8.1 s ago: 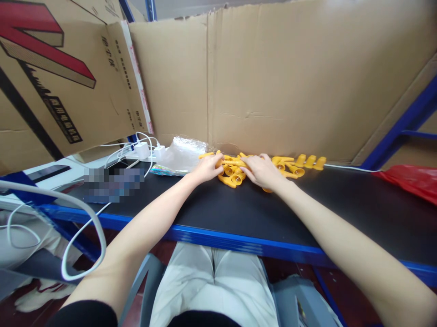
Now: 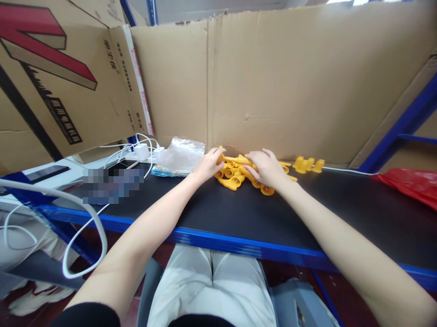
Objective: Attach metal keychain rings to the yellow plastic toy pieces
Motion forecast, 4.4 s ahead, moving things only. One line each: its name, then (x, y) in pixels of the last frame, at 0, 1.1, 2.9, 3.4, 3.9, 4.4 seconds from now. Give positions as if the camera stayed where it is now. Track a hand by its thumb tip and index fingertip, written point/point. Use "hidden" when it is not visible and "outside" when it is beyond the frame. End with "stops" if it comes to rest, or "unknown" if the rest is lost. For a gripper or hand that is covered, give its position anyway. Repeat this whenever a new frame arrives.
yellow plastic toy horn: (242, 160) (241, 162) (315, 170) (311, 167) stops
yellow stem with metal chain: (223, 152) (226, 160) (214, 153) (211, 150) (206, 148) (212, 152)
left hand: (222, 161)/(226, 151) (225, 167)/(227, 157) (215, 162)/(218, 159) (213, 159)/(217, 153) (213, 155)/(210, 147) (217, 165)/(218, 152)
right hand: (246, 166)/(243, 157) (245, 167)/(244, 165) (315, 177)/(316, 178) (308, 178)/(306, 175) unknown

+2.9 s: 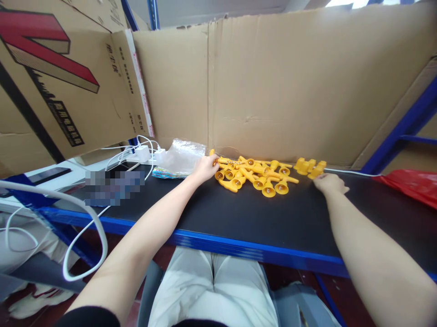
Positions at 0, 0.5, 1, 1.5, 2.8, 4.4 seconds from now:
left hand: (216, 164)/(219, 161) (214, 161)/(217, 155) (214, 157)/(211, 149) (217, 166)/(218, 154) (220, 166)/(223, 161) (223, 167)/(225, 169)
right hand: (317, 179)/(317, 179) (310, 180)/(308, 176) unknown

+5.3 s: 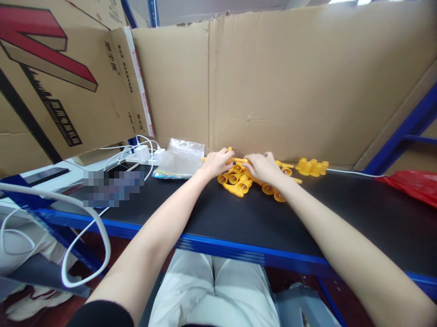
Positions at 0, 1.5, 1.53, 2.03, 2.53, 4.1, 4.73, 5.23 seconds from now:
yellow plastic toy horn: (242, 161) (243, 162) (243, 162) (245, 160) (251, 163) (331, 173) (321, 168) (322, 169)
yellow stem with metal chain: (231, 155) (229, 159) (229, 159) (228, 155) (214, 146) (212, 158) (213, 158) hidden
left hand: (230, 163)/(232, 156) (230, 165)/(230, 158) (229, 165)/(230, 159) (229, 162)/(230, 156) (213, 152)/(217, 149) (214, 165)/(217, 162) (214, 164)/(217, 162) (214, 162)/(218, 158)
right hand: (245, 164)/(245, 162) (245, 165)/(245, 159) (245, 165)/(245, 160) (247, 163)/(247, 159) (253, 159)/(248, 158) (321, 176)/(327, 171) (316, 181)/(318, 179) unknown

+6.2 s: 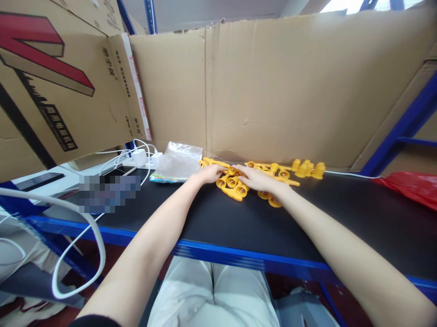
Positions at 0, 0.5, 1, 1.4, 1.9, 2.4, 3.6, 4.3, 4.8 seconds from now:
yellow plastic toy horn: (232, 171) (233, 171) (241, 163) (248, 158) (241, 163) (241, 166) (242, 167) (242, 167) (246, 168)
yellow stem with metal chain: hidden hidden (231, 163) (232, 158) (227, 159) (225, 163) (225, 166) (224, 165) (208, 152)
left hand: (220, 173)/(229, 171) (220, 176)/(233, 172) (233, 164)/(242, 159) (224, 163)/(229, 150) (225, 166)/(229, 158) (227, 166)/(227, 160) (226, 170)/(225, 163) (225, 170)/(224, 163) (207, 160)/(211, 156)
right hand: (240, 177)/(232, 166) (239, 178)/(231, 169) (237, 169)/(237, 157) (243, 161)/(247, 155) (243, 167)/(242, 166) (243, 170)/(240, 164) (242, 170)/(241, 165) (245, 171)/(244, 167) (247, 171)/(246, 166)

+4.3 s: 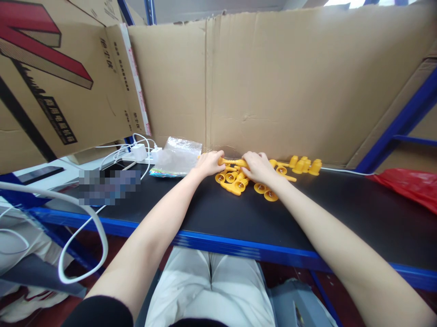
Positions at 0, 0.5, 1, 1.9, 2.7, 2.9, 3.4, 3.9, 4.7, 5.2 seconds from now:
yellow plastic toy horn: (240, 163) (244, 163) (245, 163) (273, 147) (313, 168) stops
yellow plastic toy horn: (220, 178) (220, 178) (220, 178) (220, 178) (220, 178) (220, 178) (224, 181) (222, 169) (240, 158) (239, 159)
yellow stem with metal chain: (223, 161) (207, 148) (207, 155) (209, 157) hidden hidden hidden hidden hidden hidden
left hand: (224, 165)/(223, 158) (206, 155)/(211, 151) (208, 166)/(212, 156) (212, 166)/(212, 161) (211, 166)/(213, 160) (217, 162)/(221, 161) (229, 178)/(230, 173) (231, 164)/(232, 167) (223, 154)/(227, 145) (225, 161)/(224, 155)
right hand: (243, 167)/(242, 163) (245, 167)/(244, 162) (244, 167)/(244, 164) (270, 150)/(273, 147) (307, 175)/(313, 174) (308, 173)/(314, 175) (285, 165)/(288, 162) (240, 161)/(243, 167) (236, 160)/(237, 159) (240, 162)/(238, 158)

